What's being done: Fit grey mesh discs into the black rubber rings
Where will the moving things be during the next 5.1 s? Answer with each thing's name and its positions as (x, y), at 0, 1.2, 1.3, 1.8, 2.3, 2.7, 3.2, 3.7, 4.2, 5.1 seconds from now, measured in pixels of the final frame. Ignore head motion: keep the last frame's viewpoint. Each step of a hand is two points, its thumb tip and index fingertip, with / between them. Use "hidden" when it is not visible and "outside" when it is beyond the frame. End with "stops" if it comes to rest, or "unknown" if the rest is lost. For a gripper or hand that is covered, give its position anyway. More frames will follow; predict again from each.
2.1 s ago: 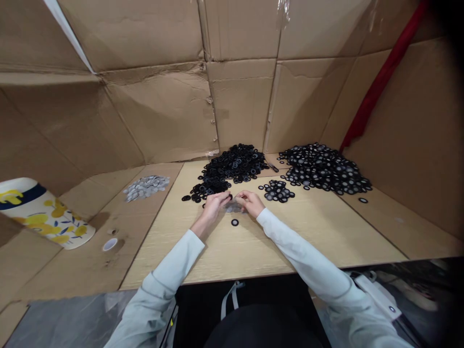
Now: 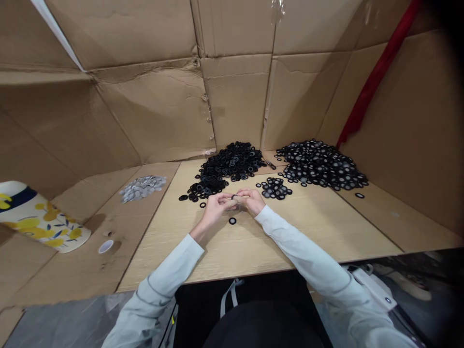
left hand: (239, 202)/(236, 197) (234, 199)/(231, 192) (235, 199)/(233, 194) (233, 195)/(230, 192) (232, 194)/(230, 192) (236, 199)/(233, 190) (236, 201)/(232, 194) (234, 200)/(226, 195) (235, 208)/(234, 199) (232, 196)/(229, 191)

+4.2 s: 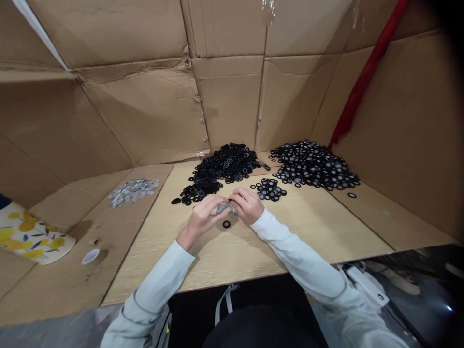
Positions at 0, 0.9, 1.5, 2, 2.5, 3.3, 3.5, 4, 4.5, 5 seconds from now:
black rubber ring: (230, 201) (227, 198) (230, 198) (229, 196) (231, 197) (230, 198) (229, 199) (257, 185) hidden hidden
left hand: (229, 212)/(228, 203) (226, 200)/(223, 194) (231, 205)/(228, 196) (227, 200)/(217, 201) (229, 202)/(224, 198) (224, 199)/(228, 200) (225, 201)/(229, 198) (212, 199)/(212, 198) (204, 202)/(210, 203) (205, 200)/(211, 196)
right hand: (231, 200)/(227, 201) (227, 206)/(226, 201) (228, 199)/(230, 204) (229, 199)/(230, 203) (229, 199)/(231, 203) (229, 198)/(230, 200) (229, 199)/(229, 200) (256, 186)/(253, 184) (254, 187)/(252, 186) (234, 207)/(232, 206)

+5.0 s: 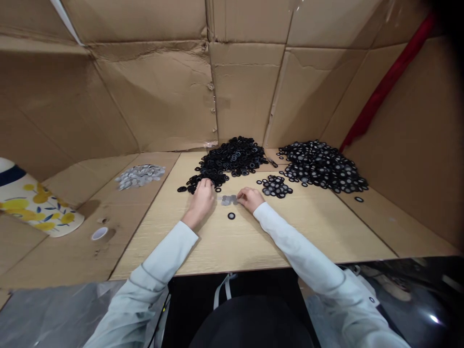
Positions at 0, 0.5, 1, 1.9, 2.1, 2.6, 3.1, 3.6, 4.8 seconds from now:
black rubber ring: (205, 183) (233, 192) (235, 194) (236, 191) (236, 190) (236, 195) (234, 192) stops
grey mesh disc: (238, 200) (234, 194) (235, 195) (236, 193) (236, 191) (236, 191) (237, 191) (237, 191) hidden
left hand: (210, 190)/(216, 187) (233, 191)/(234, 193) (238, 199)/(239, 195) (239, 198)/(234, 191) (237, 194)/(227, 188) (236, 200)/(234, 189) (232, 193)/(231, 189) (236, 196)/(233, 187) (231, 191)/(225, 186)
right hand: (238, 200)/(236, 199) (234, 192)/(235, 192) (234, 196)/(235, 195) (234, 192)/(236, 195) (235, 190)/(237, 192) (237, 195)/(235, 197) (233, 195)/(231, 194) (234, 191)/(235, 193) (232, 190)/(232, 192)

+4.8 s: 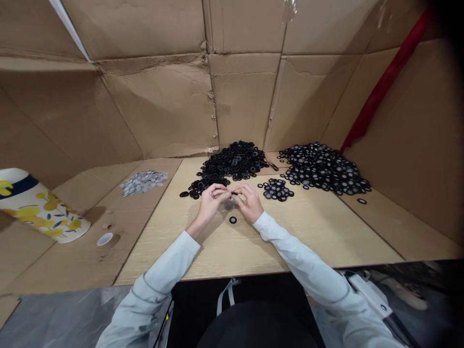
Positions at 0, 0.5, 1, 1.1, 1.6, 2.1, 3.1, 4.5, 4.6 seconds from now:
black rubber ring with mesh: (233, 219) (233, 219) (233, 219) (233, 219) (233, 219) (233, 219) (233, 219) (270, 186) (268, 186)
left hand: (232, 195)/(226, 191) (233, 197)/(226, 197) (235, 198)/(228, 196) (235, 198)/(230, 192) (234, 198)/(230, 194) (236, 198)/(231, 195) (236, 203)/(233, 199) unknown
right hand: (234, 195)/(233, 197) (235, 195)/(235, 197) (234, 194)/(234, 195) (235, 194)/(235, 195) (234, 196)/(234, 197) (236, 195)/(234, 197) (248, 196)/(242, 196) (272, 188)/(268, 185) (269, 187)/(266, 184)

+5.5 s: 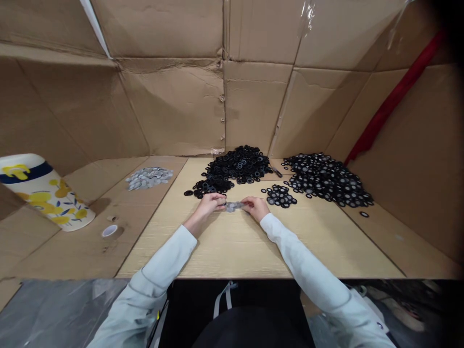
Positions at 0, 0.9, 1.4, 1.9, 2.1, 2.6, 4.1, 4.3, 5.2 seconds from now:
black rubber ring: (224, 201) (237, 200) (238, 199) (239, 197) (239, 196) (240, 199) (244, 206) stops
left hand: (229, 200)/(227, 198) (237, 201)/(239, 202) (235, 198)/(235, 198) (236, 197)/(236, 196) (238, 199)/(238, 197) (237, 199)/(237, 195) (245, 212)/(245, 202) stops
right hand: (242, 207)/(239, 204) (238, 203)/(239, 199) (242, 199)/(240, 201) (242, 199)/(240, 197) (239, 200)/(239, 196) (239, 200)/(240, 202) (239, 207)/(246, 213) (240, 206)/(244, 210) (239, 202)/(240, 206)

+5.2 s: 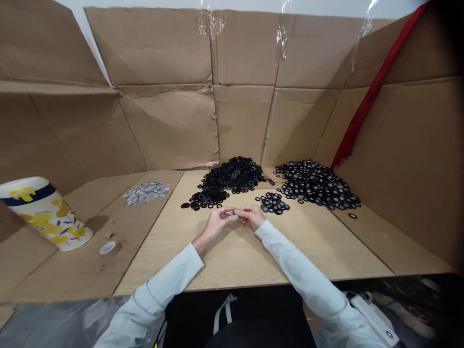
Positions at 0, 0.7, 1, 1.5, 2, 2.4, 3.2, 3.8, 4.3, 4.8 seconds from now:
left hand: (240, 217)/(238, 210) (229, 217)/(232, 212) (224, 219)/(224, 226) (228, 222)/(228, 225) (239, 224)/(229, 228) (240, 226)/(229, 230) (236, 222)/(238, 224) (237, 221)/(236, 227) (236, 216)/(233, 225) (237, 214)/(236, 210)

